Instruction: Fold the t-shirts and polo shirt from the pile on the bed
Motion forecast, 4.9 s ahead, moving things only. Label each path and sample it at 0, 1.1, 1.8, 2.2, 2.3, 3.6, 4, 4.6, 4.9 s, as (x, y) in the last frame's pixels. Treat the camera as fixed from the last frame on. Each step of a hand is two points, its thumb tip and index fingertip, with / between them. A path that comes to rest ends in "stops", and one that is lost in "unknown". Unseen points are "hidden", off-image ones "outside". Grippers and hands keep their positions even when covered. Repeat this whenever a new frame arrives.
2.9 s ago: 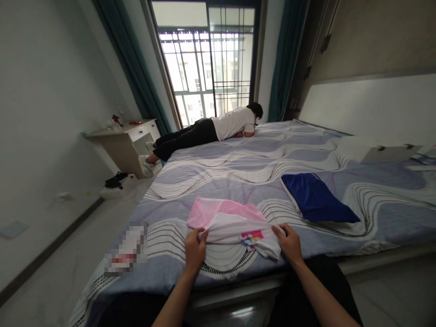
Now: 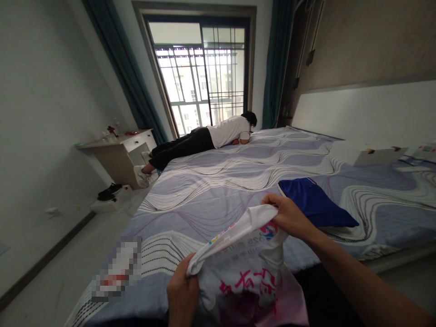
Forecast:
white and pink printed t-shirt: (245, 272) (231, 259) (228, 233) (228, 231) (228, 229) (231, 247) (234, 246) (229, 232) (232, 230)
left hand: (193, 270)/(198, 256) (175, 225)/(178, 226) (189, 192)/(190, 192) unknown
right hand: (266, 216)/(264, 213) (273, 197)/(273, 201) (249, 179)/(252, 182) (243, 172)/(246, 170) (241, 174)/(243, 171) (298, 255)/(295, 267) (311, 267)/(309, 259) (239, 207)/(242, 198) (258, 184)/(261, 181)

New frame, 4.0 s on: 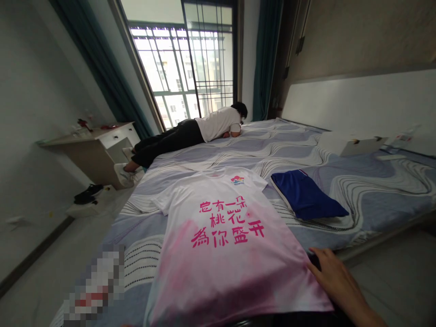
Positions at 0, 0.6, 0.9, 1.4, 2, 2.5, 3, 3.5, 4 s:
white and pink printed t-shirt: (228, 243) (222, 230) (226, 227) (227, 227) (225, 227) (225, 227) (225, 226) (221, 228) (219, 232)
right hand: (305, 260)/(303, 251) (232, 203)/(234, 194) (250, 178)/(253, 175) (264, 167)/(265, 164) (236, 192)/(237, 181) (236, 190)/(239, 185) (231, 188)/(234, 181) (229, 197)/(231, 188) (232, 200)/(229, 197)

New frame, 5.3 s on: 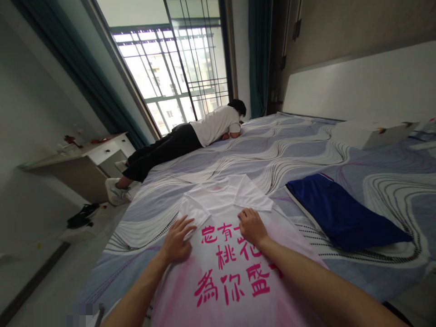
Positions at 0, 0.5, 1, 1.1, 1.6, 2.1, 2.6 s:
white and pink printed t-shirt: (228, 265) (237, 256) stops
left hand: (188, 237)/(196, 227) (202, 213)/(198, 203) (202, 213)/(198, 203) (202, 214)/(198, 203) (204, 199)/(202, 190) (198, 198)/(190, 192) (192, 246)/(181, 235)
right hand: (242, 222)/(240, 219) (250, 212)/(245, 202) (248, 210)/(247, 210) (242, 206)/(243, 203) (226, 189)/(229, 180) (235, 195)/(239, 186) (258, 219)/(263, 205)

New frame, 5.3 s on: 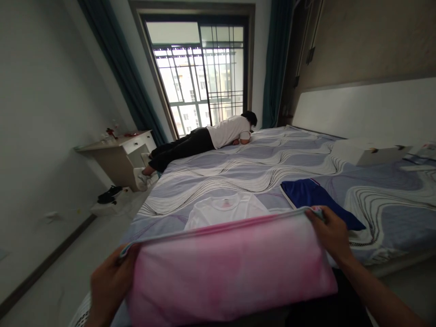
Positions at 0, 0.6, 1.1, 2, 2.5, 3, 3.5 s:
white and pink printed t-shirt: (232, 259) (235, 244) (231, 241) (229, 236) (229, 236) (230, 231) (231, 250)
right hand: (307, 211)/(309, 214) (269, 196)/(272, 201) (262, 189)/(265, 191) (253, 205)/(256, 197) (284, 249)/(279, 226) (296, 253)/(285, 248) (308, 249)/(302, 248)

